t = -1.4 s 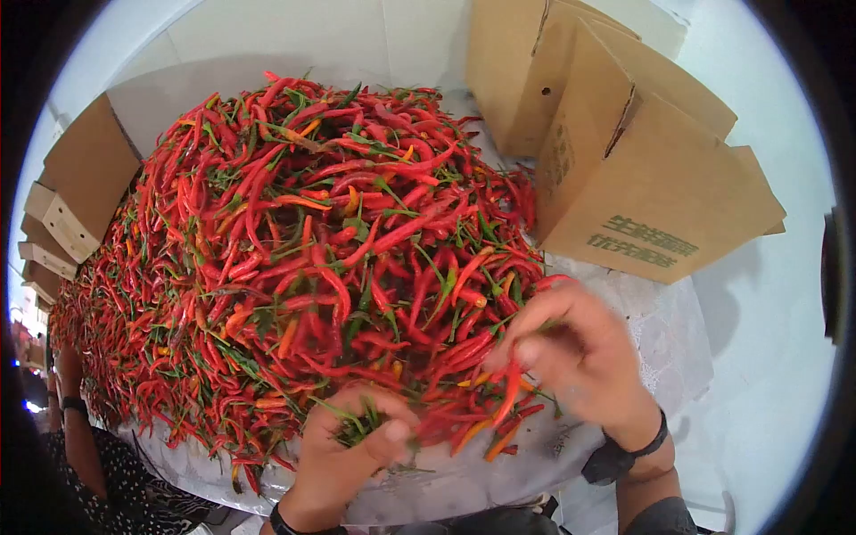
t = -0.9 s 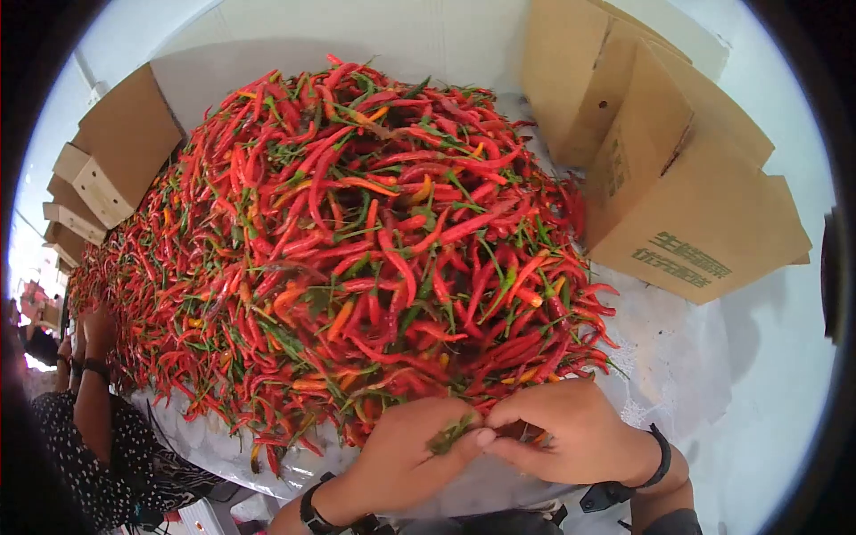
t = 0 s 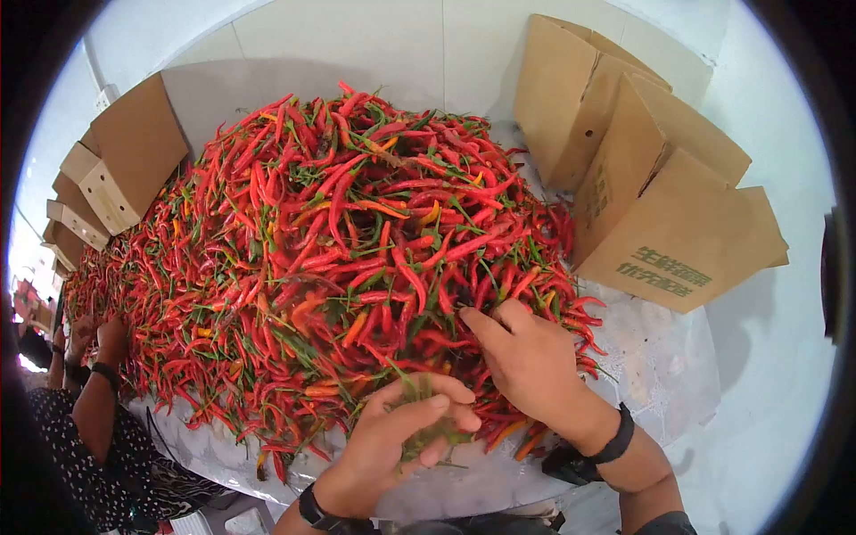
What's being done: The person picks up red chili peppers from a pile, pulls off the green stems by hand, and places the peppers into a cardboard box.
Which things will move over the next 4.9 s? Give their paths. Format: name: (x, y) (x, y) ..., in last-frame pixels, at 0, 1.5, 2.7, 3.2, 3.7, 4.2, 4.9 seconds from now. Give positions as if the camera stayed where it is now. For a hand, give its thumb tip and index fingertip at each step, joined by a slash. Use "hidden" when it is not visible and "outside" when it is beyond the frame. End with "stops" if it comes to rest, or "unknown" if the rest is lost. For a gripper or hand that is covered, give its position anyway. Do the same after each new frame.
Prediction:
bunch of green chili stems: (425, 421) (439, 433) (445, 426) (474, 446) (438, 423) (383, 397) (368, 395)
handful of red chili peppers: hidden (497, 430) (510, 409) (515, 421) (500, 427) (525, 356) (476, 443)
left hand: (442, 397)/(459, 392) (484, 438)/(477, 445) (483, 423)/(479, 400) (481, 438)/(482, 420) (480, 421)/(473, 423) (404, 373)/(423, 379) (372, 358)/(402, 363)
right hand: (495, 342)/(479, 317) (492, 452)/(485, 431) (491, 434)/(505, 403) (496, 451)/(507, 426) (494, 452)/(494, 428) (521, 374)/(524, 357) (487, 437)/(465, 428)

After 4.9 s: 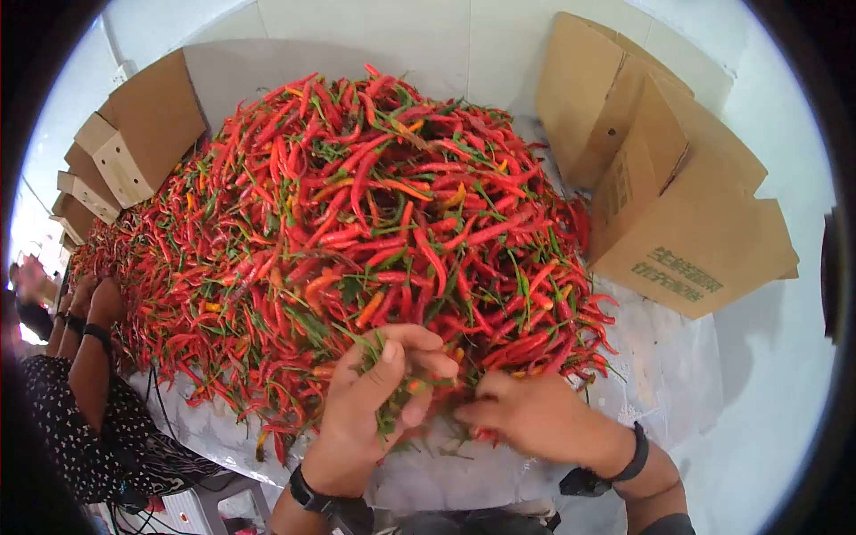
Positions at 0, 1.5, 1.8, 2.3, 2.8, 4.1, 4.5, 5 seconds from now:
bunch of green chili stems: (384, 374) (412, 382) (422, 393) (447, 407) (451, 424) (425, 413) (437, 419) (437, 380)
handful of red chili peppers: (486, 433) (473, 274) (558, 316) (565, 368) (550, 372) (769, 156) hidden hidden
long red chili pepper: hidden hidden (518, 302) (533, 353) (528, 361) (764, 152) hidden hidden
left hand: (391, 336)/(421, 343) (455, 376)/(449, 359) (473, 394)/(464, 378) (492, 401)/(487, 396) (496, 421)/(487, 410) (434, 400)/(454, 389) (458, 414)/(469, 407) (475, 386)/(465, 382)
right hand: (497, 427)/(475, 417) (457, 297)/(484, 282) (512, 338)/(509, 329) (516, 389)/(496, 365) (510, 385)/(491, 389) (768, 165)/(769, 151) (689, 199)/(685, 182) (528, 366)/(514, 350)

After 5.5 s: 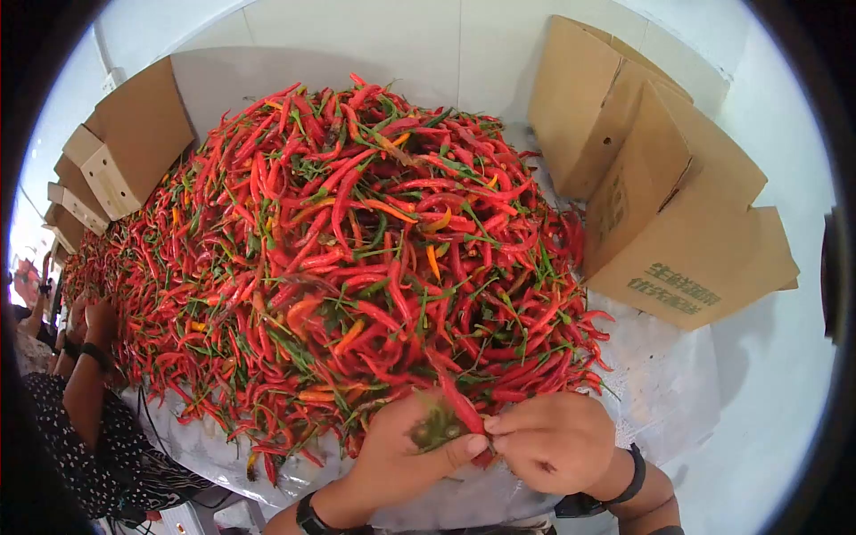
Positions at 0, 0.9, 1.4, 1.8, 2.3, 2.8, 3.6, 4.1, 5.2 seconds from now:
bunch of green chili stems: (436, 427) (441, 430) (434, 427) (407, 419) (432, 438) (425, 444) (371, 414) (358, 401) (404, 415)
handful of red chili peppers: (459, 400) (548, 364) (414, 268) (452, 258) (487, 421) (504, 444) (387, 292) (499, 304) (496, 424)
left hand: (483, 442)/(475, 423) (483, 435)/(472, 433) (472, 428)/(461, 425) (440, 418)/(442, 415) (477, 441)/(465, 424) (473, 449)/(472, 444) (372, 378)/(393, 401) (381, 383)/(395, 381) (428, 405)/(437, 410)
right hand: (501, 452)/(501, 436) (527, 379)/(548, 359) (410, 295)/(411, 254) (451, 280)/(457, 234) (486, 433)/(493, 422) (484, 453)/(484, 434) (381, 301)/(391, 288) (446, 301)/(438, 314) (473, 425)/(470, 412)

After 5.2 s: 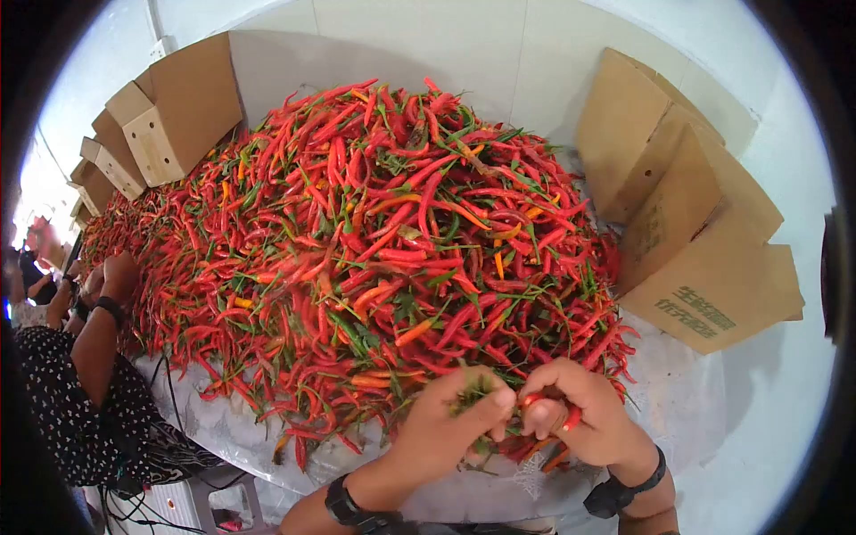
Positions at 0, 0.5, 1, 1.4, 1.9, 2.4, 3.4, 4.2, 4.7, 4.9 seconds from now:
bunch of green chili stems: (473, 399) (389, 385) (476, 392) (482, 404) (486, 409) (491, 416) (463, 389) (466, 400) (489, 415) (489, 414)
handful of red chili peppers: (555, 409) (574, 400) (592, 390) (633, 389) (592, 424) (541, 424) (532, 227) (588, 393) (572, 405) (575, 405)
long red chili pepper: hidden hidden (571, 351) (564, 371) (547, 392) (532, 418) hidden hidden hidden hidden
curved red chili pepper: hidden hidden hidden hidden hidden hidden hidden (570, 344) (539, 370) (550, 363)
left hand: (500, 389)/(502, 396) (381, 352)/(391, 357) (514, 394)/(511, 380) (521, 407)/(512, 404) (519, 409)/(510, 408) (523, 418)/(512, 407) (493, 385)/(498, 394) (515, 401)/(493, 373) (528, 417)/(516, 407) (530, 420)/(517, 416)
right hand: (534, 410)/(532, 398) (506, 330)/(483, 296) (550, 382)/(539, 368) (580, 379)/(597, 358) (576, 401)/(582, 375) (548, 428)/(540, 396) (527, 228)/(541, 216) (549, 397)/(557, 376) (533, 412)/(538, 395) (535, 414)/(539, 407)

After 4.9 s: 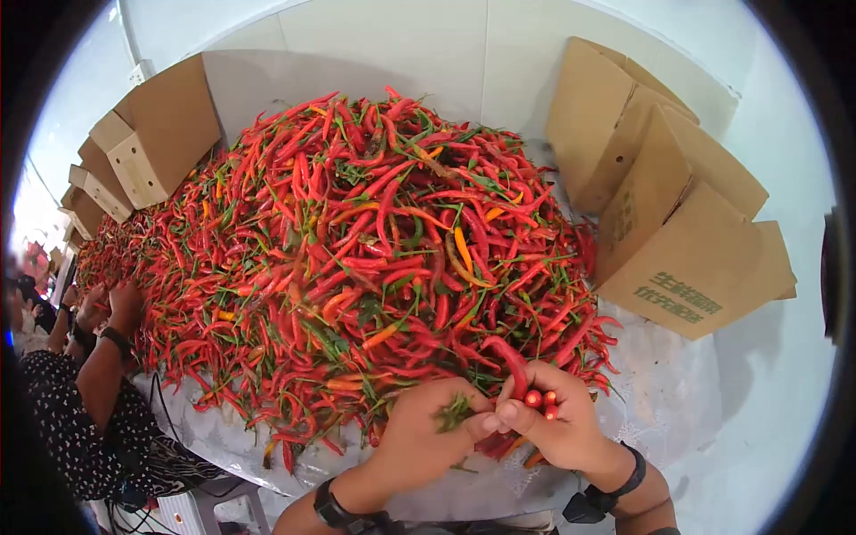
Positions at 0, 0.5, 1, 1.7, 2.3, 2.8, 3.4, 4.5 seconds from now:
bunch of green chili stems: (455, 412) (448, 406) (430, 397) (444, 398) (450, 415) (450, 422) (446, 402) (473, 438)
handful of red chili peppers: (540, 401) (540, 391) (452, 286) (586, 386) (555, 399) (560, 396) (560, 259) (545, 419)
left hand: (496, 417)/(484, 413) (490, 418)/(483, 418) (455, 388)/(463, 383) (482, 395)/(480, 391) (486, 412)/(485, 414) (485, 431)/(482, 435) (477, 400)/(476, 403) (505, 431)/(506, 419)
right hand: (497, 411)/(504, 404) (510, 395)/(500, 406) (455, 285)/(438, 262) (545, 390)/(537, 372) (500, 421)/(517, 395) (515, 424)/(514, 413) (529, 271)/(546, 259) (505, 450)/(508, 422)

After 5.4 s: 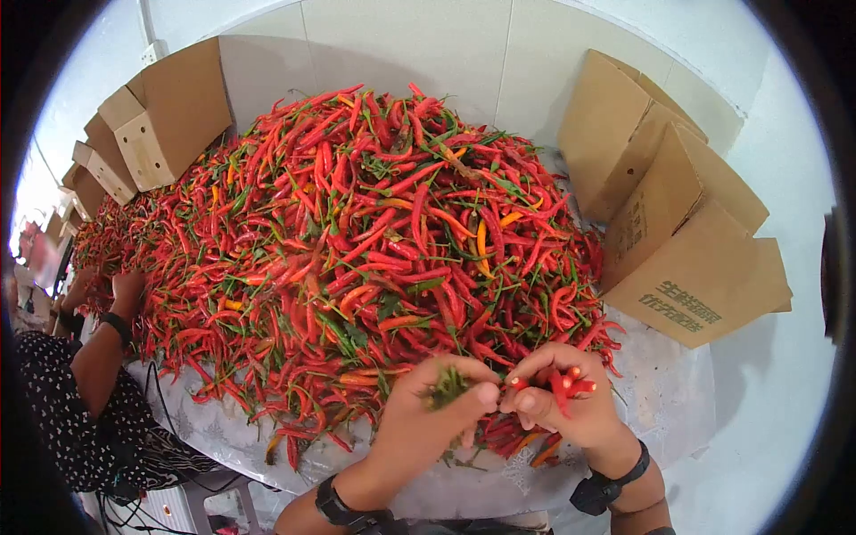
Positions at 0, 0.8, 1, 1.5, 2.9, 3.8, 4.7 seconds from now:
bunch of green chili stems: (448, 388) (448, 387) (490, 428) (495, 433) (428, 389) (489, 412) (482, 416)
handful of red chili peppers: (564, 384) (573, 375) (586, 373) (580, 388) hidden hidden hidden
orange-red chili pepper: hidden (494, 317) (552, 366) (552, 386) hidden hidden hidden
slender curved red chili pepper: hidden hidden hidden hidden hidden (561, 378) (635, 320)
left hand: (487, 385)/(490, 377) (475, 373)/(466, 364) (519, 420)/(513, 409) (527, 427)/(524, 414) (454, 365)/(455, 374) (526, 416)/(515, 405) (514, 419)/(494, 412)
right hand: (516, 399)/(515, 381) (529, 385)/(535, 366) (542, 386)/(541, 370) (536, 406)/(537, 400) (734, 259)/(739, 249) (544, 394)/(538, 374) (586, 355)/(591, 334)

